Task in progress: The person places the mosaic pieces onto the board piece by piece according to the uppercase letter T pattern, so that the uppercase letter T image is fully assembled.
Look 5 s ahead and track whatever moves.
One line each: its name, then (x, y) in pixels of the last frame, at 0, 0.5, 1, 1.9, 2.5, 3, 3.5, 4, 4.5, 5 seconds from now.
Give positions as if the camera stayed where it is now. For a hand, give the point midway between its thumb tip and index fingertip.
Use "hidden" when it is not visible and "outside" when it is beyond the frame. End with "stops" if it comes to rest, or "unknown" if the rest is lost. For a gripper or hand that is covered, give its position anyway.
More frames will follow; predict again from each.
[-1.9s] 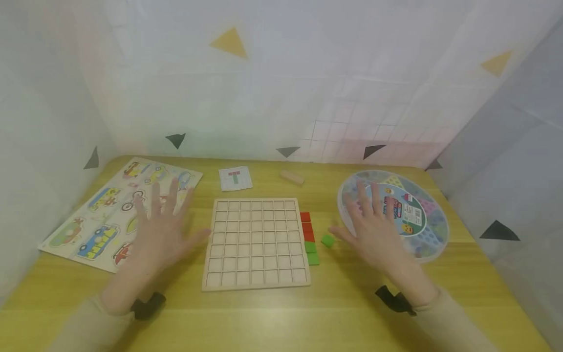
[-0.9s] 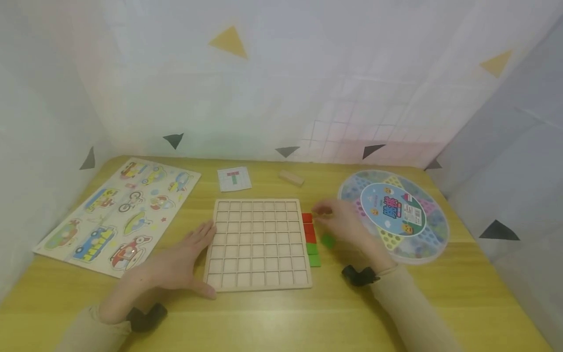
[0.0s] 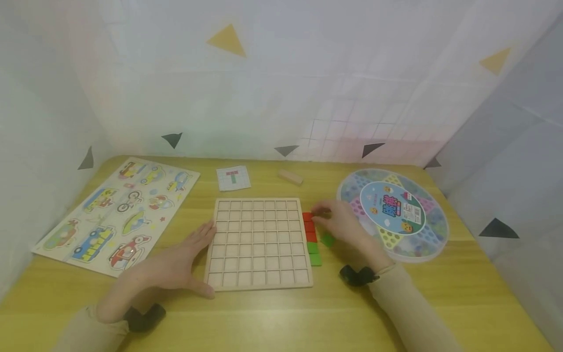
red square mosaic tile: (308, 217) (307, 216) (308, 216) (310, 214) (307, 212) (303, 213) (289, 209) (265, 207) (243, 208) (244, 210)
right hand: (317, 216) (315, 215) (315, 217) (318, 215) (316, 214) (311, 215) (298, 211) (274, 208) (253, 208) (252, 211)

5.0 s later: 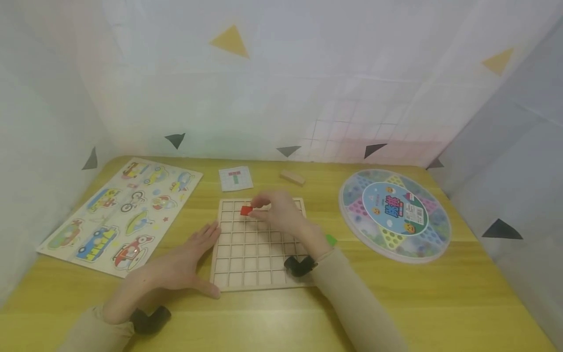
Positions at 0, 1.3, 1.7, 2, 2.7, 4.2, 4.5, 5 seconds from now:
right hand: (254, 212) (258, 215) (259, 215) (260, 215) (269, 206) (323, 227) stops

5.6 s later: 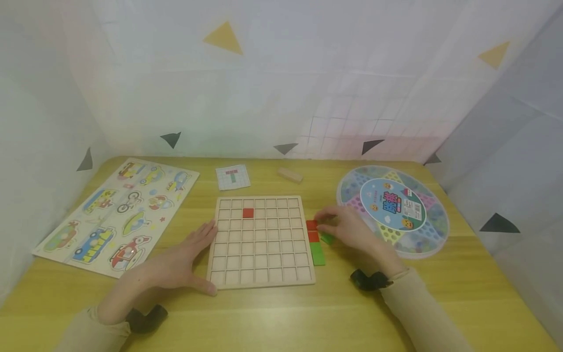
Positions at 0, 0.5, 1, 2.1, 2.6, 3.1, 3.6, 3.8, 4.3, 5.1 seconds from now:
red square mosaic tile: (311, 225) (312, 225) (313, 224) (312, 224) (313, 221) (300, 210) (279, 205) (270, 205) (257, 205) (257, 210)
right hand: (321, 224) (321, 224) (320, 224) (320, 225) (321, 222) (310, 211) (289, 206) (280, 205) (267, 205) (267, 211)

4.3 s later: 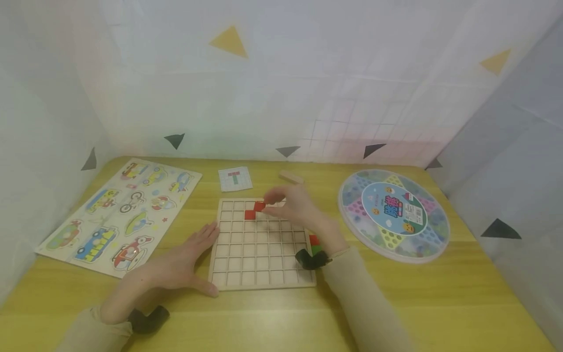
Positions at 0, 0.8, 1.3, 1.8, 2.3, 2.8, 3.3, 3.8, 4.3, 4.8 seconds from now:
right hand: (269, 207) (268, 213) (270, 214) (270, 214) (270, 214) (270, 213) (270, 213) (281, 196) (314, 212) (328, 228)

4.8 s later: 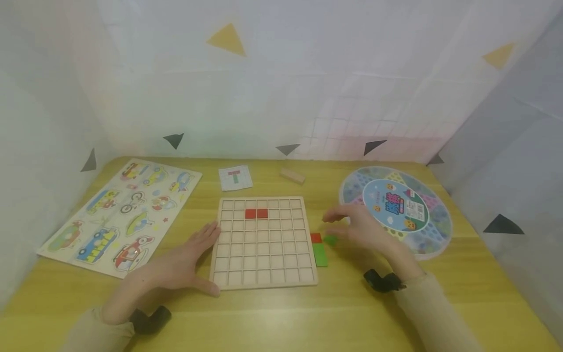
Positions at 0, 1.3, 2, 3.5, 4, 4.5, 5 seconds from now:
red square mosaic tile: (316, 238) (317, 237) (317, 237) (316, 234) (316, 231) (301, 214) (276, 204)
right hand: (329, 227) (325, 235) (324, 236) (324, 236) (325, 233) (310, 216) (286, 204)

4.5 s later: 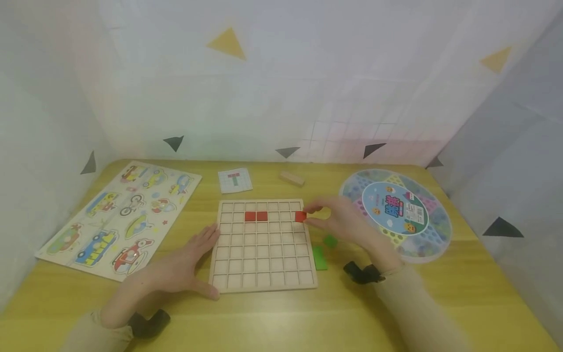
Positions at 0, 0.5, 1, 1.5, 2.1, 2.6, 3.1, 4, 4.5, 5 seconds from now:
red square mosaic tile: (301, 216) (275, 206) (269, 207) (266, 209) (271, 212) stops
right hand: (310, 218) (285, 206) (278, 206) (275, 211) (278, 213) (280, 213) (281, 214) (281, 214) (281, 214) (287, 203)

